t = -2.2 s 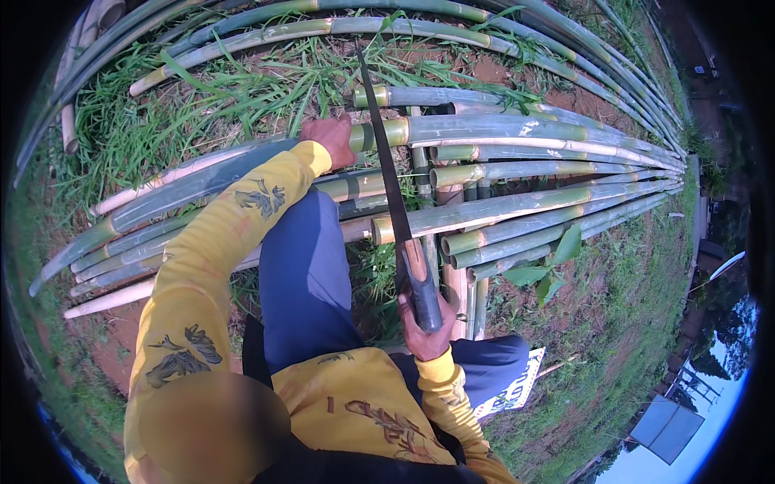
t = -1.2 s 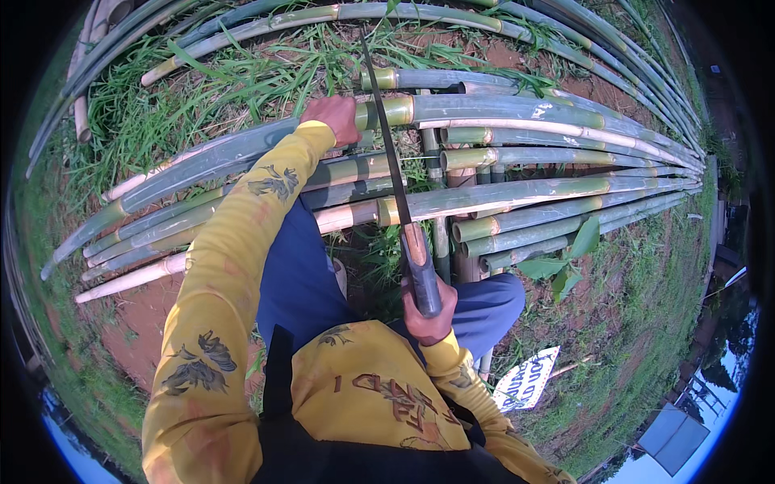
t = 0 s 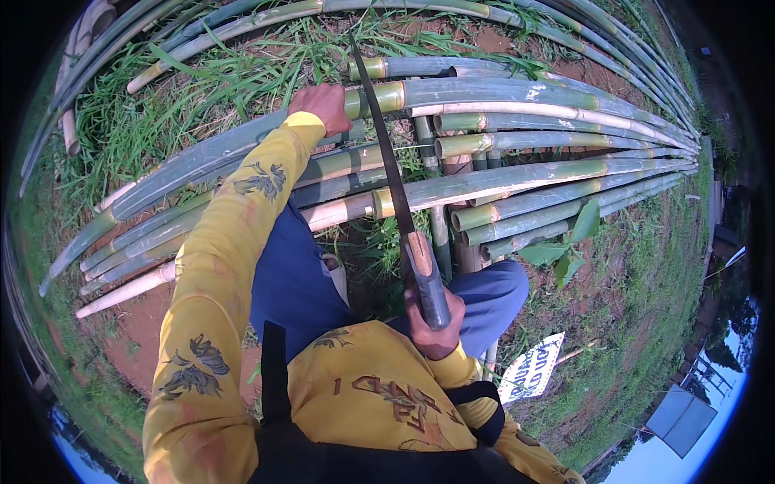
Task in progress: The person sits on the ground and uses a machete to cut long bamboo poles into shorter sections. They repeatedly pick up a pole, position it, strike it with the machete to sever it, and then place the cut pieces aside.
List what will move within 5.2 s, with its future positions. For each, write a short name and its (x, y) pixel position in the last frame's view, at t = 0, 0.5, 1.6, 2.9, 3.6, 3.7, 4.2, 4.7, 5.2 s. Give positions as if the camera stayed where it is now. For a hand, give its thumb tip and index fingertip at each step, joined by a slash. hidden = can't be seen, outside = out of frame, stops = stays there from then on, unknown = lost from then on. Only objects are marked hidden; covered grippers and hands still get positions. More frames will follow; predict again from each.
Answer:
hand saw with wooden handle: (396, 188) (391, 125) (409, 208) (394, 153) (410, 209) (397, 149) (384, 121) (399, 185) (409, 209)
long green and pale bamboo pole: (460, 91) (470, 95) (462, 94) (470, 95) (468, 96) (474, 99) (472, 96) (464, 94) (470, 99)
right hand: (410, 293)/(410, 283) (397, 213)/(400, 208) (429, 310)/(429, 289) (415, 243)/(417, 237) (427, 304)/(431, 281) (416, 234)/(418, 230) (395, 198)/(400, 194) (417, 280)/(419, 262) (427, 308)/(431, 283)

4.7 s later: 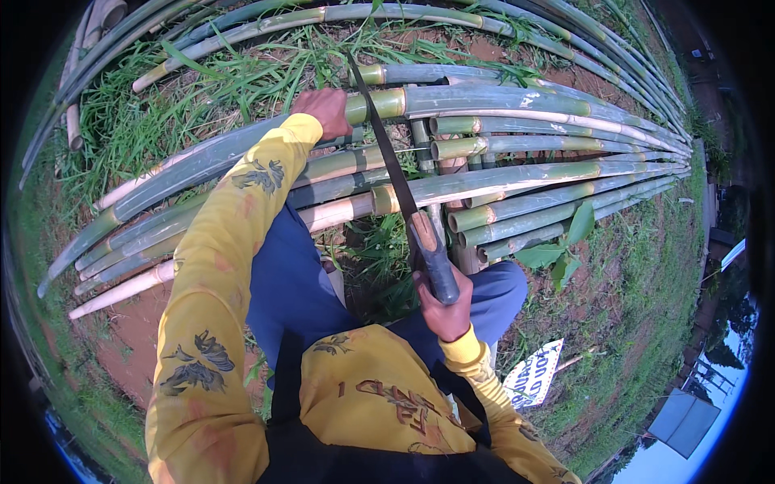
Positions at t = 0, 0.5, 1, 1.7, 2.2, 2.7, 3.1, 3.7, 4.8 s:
hand saw with wooden handle: (398, 181) (408, 204) (386, 116) (414, 211) (413, 218) (404, 195) (400, 181) (381, 113) (608, 286)
long green and pale bamboo pole: (460, 98) (465, 101) (469, 100) (463, 99) (462, 98) (460, 92) (461, 92) (470, 96) (542, 68)
left hand: (344, 131)/(331, 110) (344, 129)/(333, 109) (337, 136)/(326, 104) (327, 134)/(322, 107) (329, 131)/(327, 105) (327, 132)/(324, 106) (327, 124)/(323, 95) (335, 126)/(331, 100) (329, 95)/(334, 70)
right hand: (418, 276)/(419, 258) (428, 304)/(431, 277) (393, 182)/(400, 180) (431, 309)/(434, 290) (434, 317)/(435, 292) (429, 296)/(428, 284) (418, 269)/(420, 253) (394, 189)/(399, 189) (575, 320)/(570, 324)

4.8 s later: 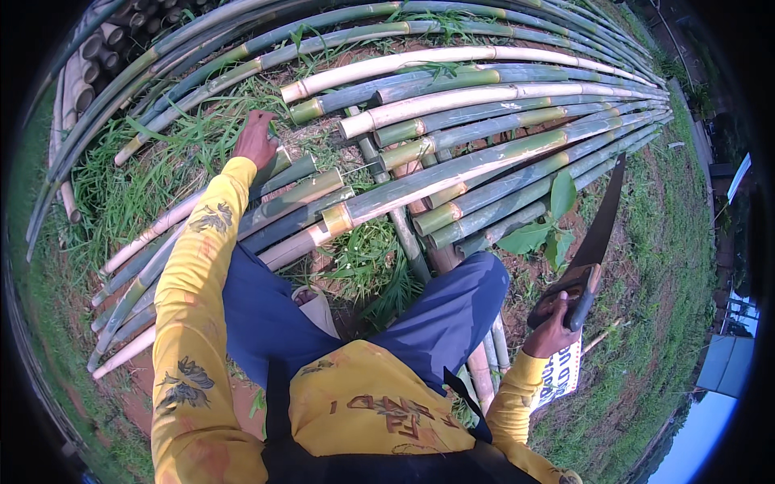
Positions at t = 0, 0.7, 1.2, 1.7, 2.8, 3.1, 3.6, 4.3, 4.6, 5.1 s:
hand saw with wooden handle: (593, 248) (521, 318) (509, 299) (499, 304) stops
short green bamboo section: (454, 81) (454, 81) (454, 81) (462, 83) (548, 221) (554, 313) (513, 325) (529, 308) stops
long green bamboo pole: (357, 34) (357, 34) (357, 34) (357, 34) (357, 34) (357, 34) (357, 34) (357, 34) (348, 28) (304, 48)
left hand: (275, 138)/(275, 114) (338, 133)/(326, 116) (362, 96)/(352, 91) (407, 101)/(382, 89) (460, 236)/(456, 221) (406, 141)/(414, 130) (327, 108)/(324, 107) (267, 97)/(262, 90) (291, 54)/(289, 50) (239, 86)/(241, 75)
right hand: (566, 294)/(562, 301) (485, 330)/(509, 323) (451, 359)/(473, 353) (447, 366)/(467, 362) (520, 284)/(542, 273) (496, 362)/(517, 362) (460, 362)/(464, 363) (470, 302)/(488, 295) (448, 267)/(467, 255) (439, 258)/(460, 242)

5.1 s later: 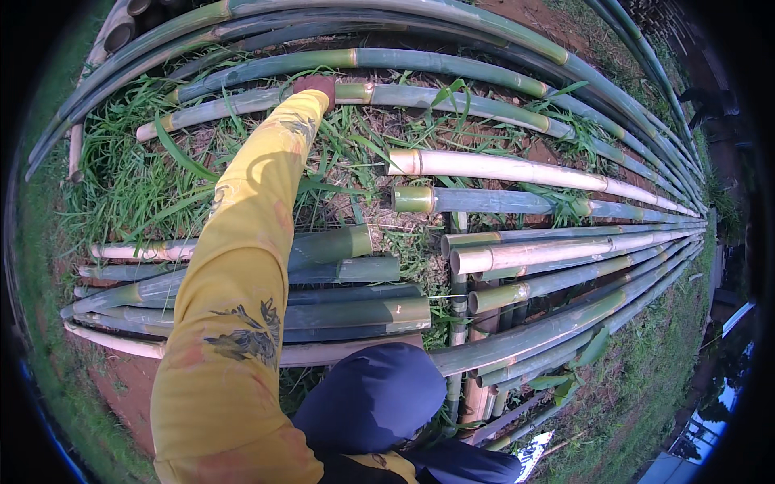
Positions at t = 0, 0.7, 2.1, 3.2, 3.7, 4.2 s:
short green bamboo section: (527, 427) (527, 427) (527, 427) (527, 427) (504, 458) (534, 359)
long green bamboo pole: (430, 98) (557, 191) (558, 244) (594, 288) (575, 288) (636, 307)
left hand: (323, 102)/(329, 86) (291, 180)/(306, 138) (174, 300)/(182, 267) (415, 269)/(415, 231) (412, 271)/(416, 224) (464, 254)/(460, 214)
right hand: (475, 382)/(497, 370) (476, 468)/(496, 473) (546, 437)/(564, 435) (491, 452)/(495, 460) (466, 465)/(472, 467) (500, 438)/(519, 428)

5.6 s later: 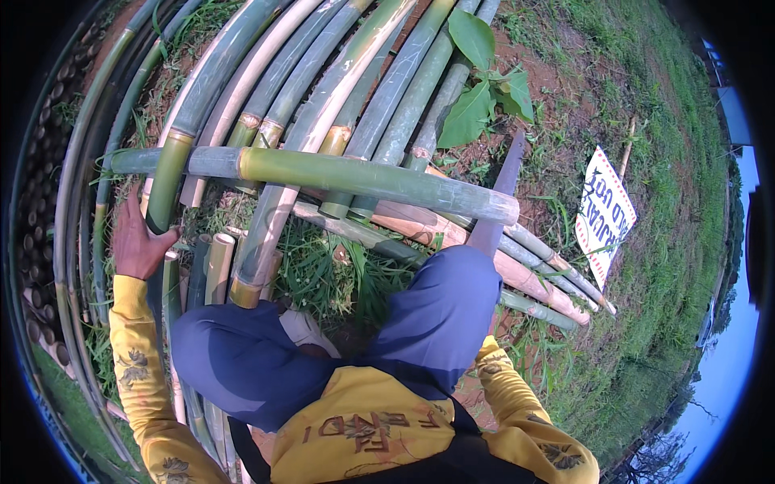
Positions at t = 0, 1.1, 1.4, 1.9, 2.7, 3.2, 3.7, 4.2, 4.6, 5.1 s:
hand saw with wooden handle: (494, 218) (158, 212) (154, 163) (175, 169) (153, 235) (165, 238) (154, 206) (151, 193) (144, 188) (156, 195)
short green bamboo section: (309, 169) (309, 169) (294, 143) (283, 149) (165, 213) stops
long green bamboo pole: (212, 73) (149, 92) (165, 75) stops
left hand: (166, 223)/(144, 185) (191, 228)/(157, 217) (162, 159)/(171, 167) (169, 149)/(179, 155) (190, 228)/(173, 224) (190, 226)/(174, 220) (196, 225)/(179, 219) (185, 223)/(169, 213) (186, 220)/(170, 215) (187, 226)/(173, 221)
right hand: (466, 303)/(476, 293) (347, 253)/(359, 234) (336, 227)/(344, 208) (370, 253)/(379, 234) (302, 268)/(310, 257) (307, 269)/(305, 255) (281, 232)/(281, 223) (259, 222)/(268, 219) (245, 222)/(245, 215) (257, 230)/(259, 225)

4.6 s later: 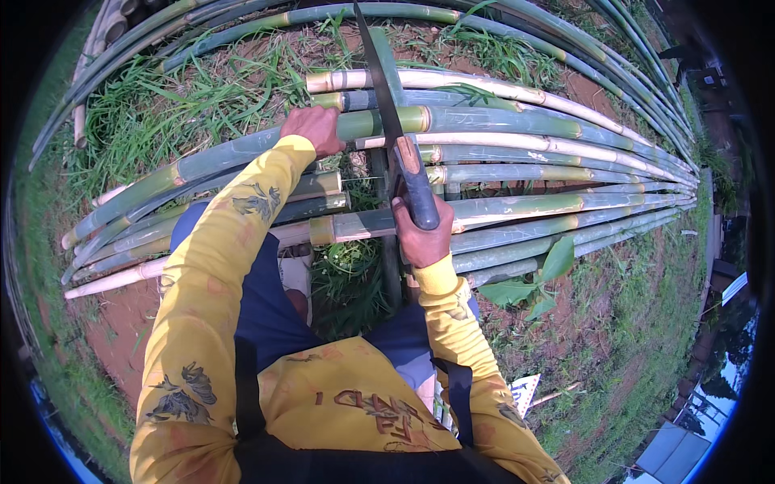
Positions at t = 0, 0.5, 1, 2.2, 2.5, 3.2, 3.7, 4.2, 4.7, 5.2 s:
hand saw with wooden handle: (391, 127) (388, 141) (395, 175) (393, 187) (395, 188) (387, 177) (387, 177) (395, 173) (389, 146) (390, 184)
short green bamboo section: (408, 136) (408, 136) (408, 136) (408, 136) (408, 136) (448, 192) (440, 199) stops
long green bamboo pole: (487, 120) (484, 121) (484, 122) (492, 137) (492, 136) (504, 134) (490, 133) (492, 134) (498, 134) (487, 134)
right hand: (398, 221)/(401, 218) (397, 233)/(401, 232) (409, 267)/(410, 258) (392, 279)/(410, 270) (406, 293)/(420, 266) (439, 252)/(462, 233) (442, 272)/(471, 240) (403, 263)/(416, 266) (401, 238)/(408, 238) (408, 283)/(411, 273)

